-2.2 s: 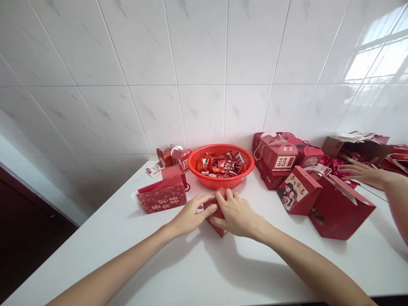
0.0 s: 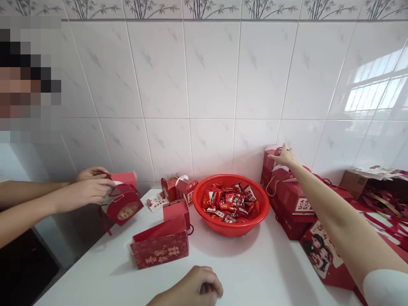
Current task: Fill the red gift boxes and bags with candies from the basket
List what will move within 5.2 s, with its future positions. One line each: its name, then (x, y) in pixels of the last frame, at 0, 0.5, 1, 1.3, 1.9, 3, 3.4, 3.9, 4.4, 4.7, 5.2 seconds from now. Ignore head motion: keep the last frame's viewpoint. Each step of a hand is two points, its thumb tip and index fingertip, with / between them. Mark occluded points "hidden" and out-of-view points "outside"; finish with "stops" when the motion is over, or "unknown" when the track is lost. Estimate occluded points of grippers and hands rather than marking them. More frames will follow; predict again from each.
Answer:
small red gift box with handle: (273, 162) (282, 167) stops
red patterned gift bag with gold characters: (161, 246) (161, 246) (163, 247) (168, 245) (214, 293) (219, 293) (217, 287) stops
left hand: (211, 301)/(224, 302) (209, 274)/(220, 275) (143, 244)/(159, 223) (142, 251)/(160, 236) (206, 278)/(207, 260) (217, 259)/(217, 260) (210, 236)/(217, 243) (228, 221)/(231, 220) (230, 222)/(238, 212) (232, 220)/(239, 214) (238, 212)/(241, 193)
right hand: (266, 153)/(275, 142) (253, 158)/(258, 143) (248, 265)/(244, 250) (239, 264)/(236, 254) (228, 301)/(228, 243) (237, 272)/(233, 245) (254, 219)/(252, 220) (246, 199)/(246, 202) (240, 208)/(241, 208) (240, 206)/(240, 206) (237, 204)/(241, 203)

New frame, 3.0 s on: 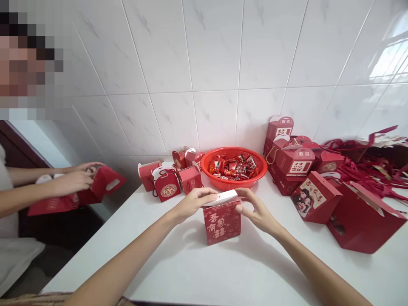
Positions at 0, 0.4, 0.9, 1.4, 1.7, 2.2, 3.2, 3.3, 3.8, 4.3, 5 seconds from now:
handful of red wrapped candies: hidden hidden hidden hidden hidden (237, 165) (251, 159) (251, 159) (250, 159) (244, 159) (242, 160)
left hand: (220, 196)/(221, 199) (214, 181)/(220, 190) (230, 179)/(232, 179) (231, 183)/(239, 176) (234, 181)/(240, 177) (238, 173)/(241, 159) (230, 187)/(232, 185) (230, 187)/(231, 184) (236, 165)/(236, 162) (235, 159)/(236, 153) (236, 156)/(237, 156)
right hand: (235, 205)/(233, 192) (249, 173)/(249, 175) (245, 163)/(245, 165) (240, 171)/(241, 171) (240, 170)/(241, 170) (237, 168)/(241, 167) (247, 156)/(250, 157) (247, 156)/(250, 157) (245, 155)/(247, 158) (240, 160)/(241, 160) (238, 161)/(240, 163)

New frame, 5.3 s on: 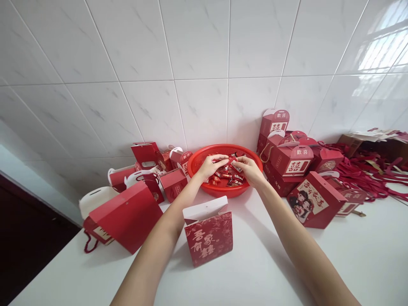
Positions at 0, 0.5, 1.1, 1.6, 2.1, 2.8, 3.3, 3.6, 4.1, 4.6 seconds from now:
handful of red wrapped candies: (234, 161) (234, 161) (235, 159) (237, 159) (239, 161) (241, 158) (240, 159) (240, 159) (243, 160) (243, 162)
left hand: (229, 161)/(230, 159) (227, 155)/(228, 159) (234, 164)/(233, 167) (227, 154)/(228, 165) (234, 170)/(230, 170) (229, 154)/(229, 155) (232, 156)/(231, 156) (229, 159)/(229, 159) unknown
right hand: (229, 162)/(234, 162) (231, 161)/(234, 161) (232, 157)/(235, 159) (235, 156)/(238, 158) (234, 158)/(237, 158) (239, 153)/(238, 158) (239, 153)/(237, 158) (239, 153)/(238, 158) (240, 153)/(241, 158) (241, 159)/(245, 156)

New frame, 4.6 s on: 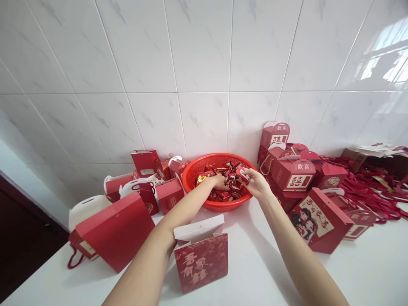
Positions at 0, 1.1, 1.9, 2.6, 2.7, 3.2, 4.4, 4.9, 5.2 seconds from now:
handful of red wrapped candies: (243, 174) (241, 172) (245, 171) (245, 170) (245, 171) (245, 171) (244, 172) (243, 171) (229, 174)
small dark wrapped candy: hidden hidden hidden hidden hidden hidden (232, 167) (229, 168) (218, 168)
left hand: (235, 178)/(234, 177) (228, 161)/(228, 162) (232, 176)/(228, 179) (222, 187)/(221, 183) (224, 186)/(222, 182) (234, 176)/(233, 174) (233, 171)/(231, 166) (230, 173)/(228, 168) (220, 175)/(218, 167)
right hand: (241, 171)/(245, 168) (239, 168)/(243, 168) (242, 166)/(249, 168) (242, 166)/(248, 168) (242, 166)/(249, 168) (242, 167)/(248, 167) (241, 167)/(246, 168) (242, 166)/(246, 166) (230, 168)/(234, 167)

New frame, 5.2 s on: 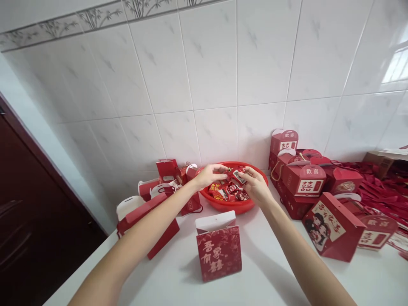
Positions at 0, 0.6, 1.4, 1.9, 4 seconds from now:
red patterned gift bag with gold characters: (219, 250) (219, 250) (221, 248) (220, 242) (291, 222)
handful of red wrapped candies: (238, 177) (220, 203) (232, 210) (225, 209) hidden
small dark wrapped candy: (229, 173) (206, 200) hidden hidden hidden
left hand: (231, 178)/(229, 172) (215, 216)/(220, 194) (214, 224)/(223, 209) (212, 217)/(209, 234) (272, 197)/(273, 190)
right hand: (239, 172)/(243, 171) (218, 200)/(216, 195) (229, 209)/(222, 204) (224, 208)/(218, 205) (312, 193)/(305, 181)

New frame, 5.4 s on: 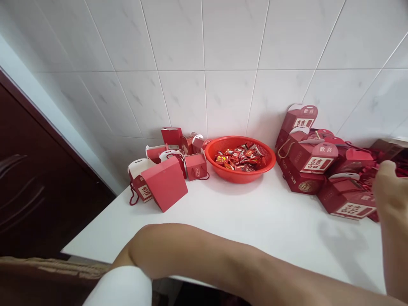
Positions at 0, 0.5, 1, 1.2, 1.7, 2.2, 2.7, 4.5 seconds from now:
plain red gift bag with window: (165, 183) (165, 183) (174, 183) (202, 189) (226, 190) (239, 202) (247, 198) (244, 207)
right hand: (375, 153)/outside (195, 171)/(188, 156) (182, 175)/(181, 175) (209, 179)/(208, 183) (241, 179)/(249, 194) (243, 198)/(233, 192) (256, 179)/(256, 185) (249, 166)/(249, 172)

